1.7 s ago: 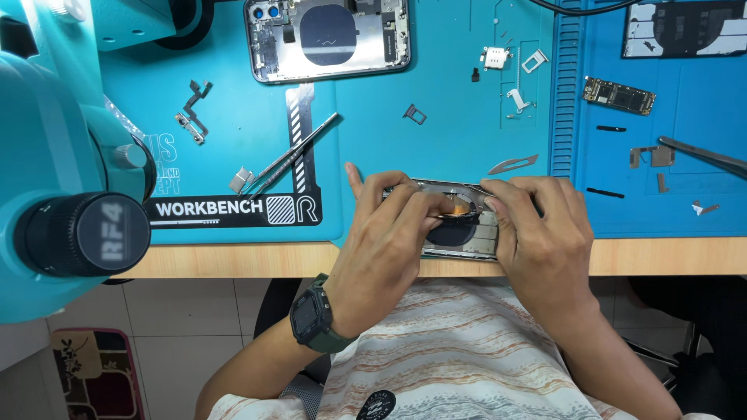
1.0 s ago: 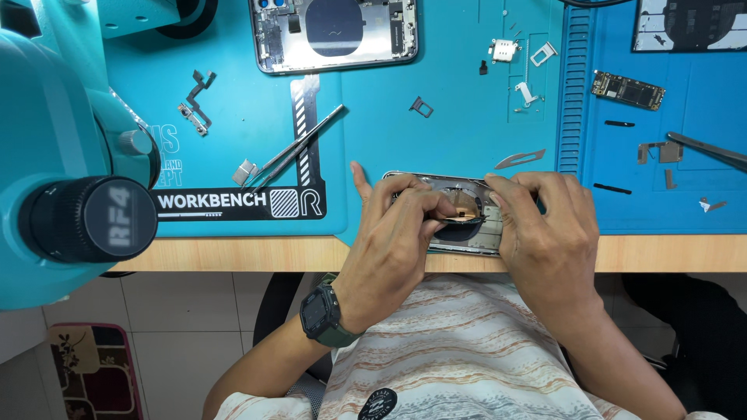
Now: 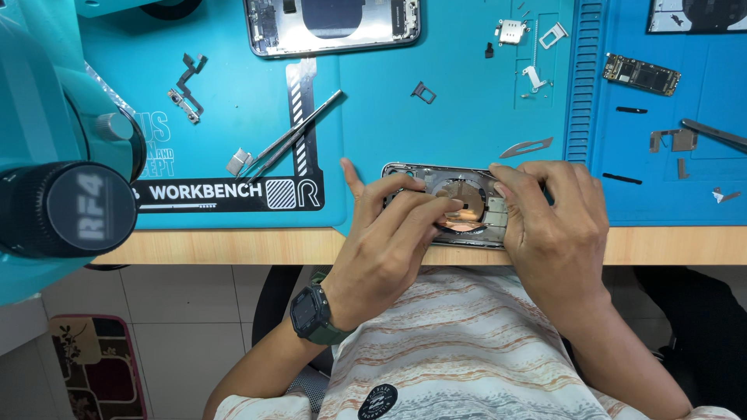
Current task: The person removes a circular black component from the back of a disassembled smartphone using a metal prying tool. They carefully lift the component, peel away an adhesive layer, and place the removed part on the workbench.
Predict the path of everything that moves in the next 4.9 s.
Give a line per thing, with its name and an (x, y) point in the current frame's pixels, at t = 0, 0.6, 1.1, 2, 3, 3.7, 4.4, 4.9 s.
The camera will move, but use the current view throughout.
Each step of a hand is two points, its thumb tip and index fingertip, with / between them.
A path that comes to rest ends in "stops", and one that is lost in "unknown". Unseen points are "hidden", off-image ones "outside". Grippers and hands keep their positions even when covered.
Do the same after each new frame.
round black wireless charging coil: (462, 222) (464, 233) (467, 245) (463, 256) (432, 221) (519, 295) (490, 317) (555, 356)
flat metal prying blade: hidden hidden hidden hidden (585, 165) (609, 160) stops
left hand: (430, 218)/(453, 205) (437, 217)/(447, 224) (447, 233)/(445, 234) (437, 259)/(449, 248) (407, 223)/(412, 213) (442, 295)/(457, 285) (506, 338)/(466, 238) (484, 290)/(472, 225)
right hand: (507, 177)/(496, 169) (510, 180)/(497, 170) (503, 175)/(496, 171) (507, 176)/(493, 169) (608, 163)/(607, 150) (524, 294)/(530, 295) (493, 321)/(489, 315) (581, 363)/(572, 355)

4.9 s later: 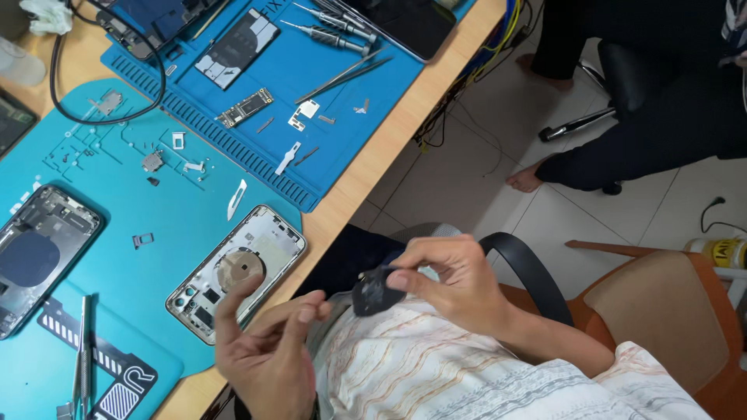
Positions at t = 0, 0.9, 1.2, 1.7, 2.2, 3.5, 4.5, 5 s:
round black wireless charging coil: (377, 291) (355, 308) (367, 263) (268, 318) (275, 309) (295, 314) (242, 352) (207, 373)
left hand: (307, 302)/(262, 274) (349, 315)/(283, 292) (294, 326)/(218, 310) (256, 315)/(209, 293) (259, 320)/(209, 340) (282, 341)/(244, 323) (247, 351)/(187, 356) (204, 371)/(154, 381)
right hand: (389, 277)/(389, 277) (365, 307)/(372, 304) (387, 262)/(395, 257) (337, 259)/(331, 202) (296, 271)/(307, 266) (322, 297)/(327, 288) (417, 281)/(389, 243) (494, 275)/(509, 278)

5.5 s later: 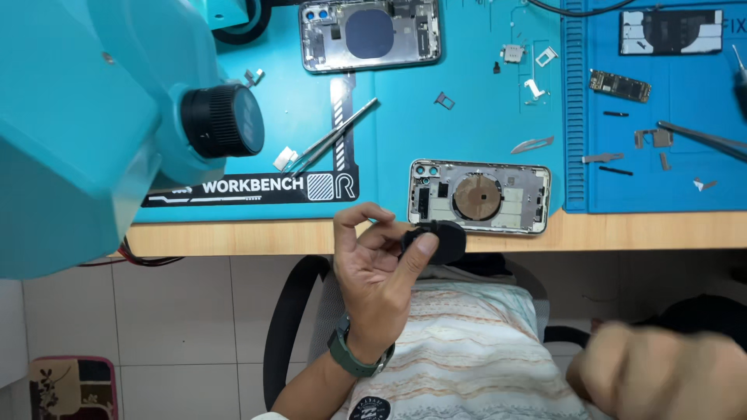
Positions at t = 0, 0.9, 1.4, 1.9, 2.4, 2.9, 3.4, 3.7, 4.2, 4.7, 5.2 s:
round black wireless charging coil: (435, 243) (560, 201) (588, 171) (543, 205) (481, 235) (723, 120) (688, 89) stops
left hand: (433, 244)/(392, 224) (551, 180)/(508, 146) (582, 139)/(540, 119) (542, 172)/(499, 148) (481, 194)/(464, 164) (472, 237)/(441, 167) (473, 244)/(464, 189) (480, 238)/(469, 181) (478, 234)/(464, 186) (479, 231)/(456, 195) (480, 236)/(456, 193)
right hand: (639, 406)/(669, 419) (574, 210)/(575, 192) (616, 160)/(607, 167) (568, 191)/(568, 195) (504, 233)/(508, 235) (744, 124)/(735, 149) (663, 143)/(677, 127) (490, 203)/(486, 188) (480, 180)/(481, 180) (496, 200)/(497, 182) (462, 239)/(460, 202)

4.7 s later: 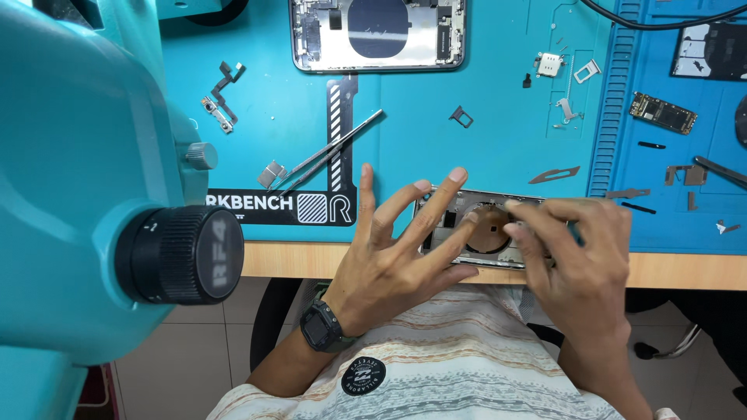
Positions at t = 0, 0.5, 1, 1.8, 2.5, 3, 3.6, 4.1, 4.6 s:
silver tweezers: (331, 149) (331, 149) (331, 149) (331, 149) (331, 149) (331, 149) (331, 149) (335, 140) (269, 165)
left hand: (490, 267)/(468, 226) (491, 275)/(471, 232) (439, 242)/(431, 239) (450, 264)/(428, 213) (451, 263)/(439, 196) (440, 255)/(403, 263) (344, 205)/(329, 198) (317, 169)/(324, 150) (246, 181)/(247, 182)
right hand: (509, 226)/(513, 206) (469, 270)/(470, 228) (479, 243)/(483, 227) (475, 282)/(486, 263) (546, 238)/(584, 244) (563, 263)/(588, 236) (485, 289)/(533, 200) (484, 274)/(524, 208) (480, 272)/(507, 201)

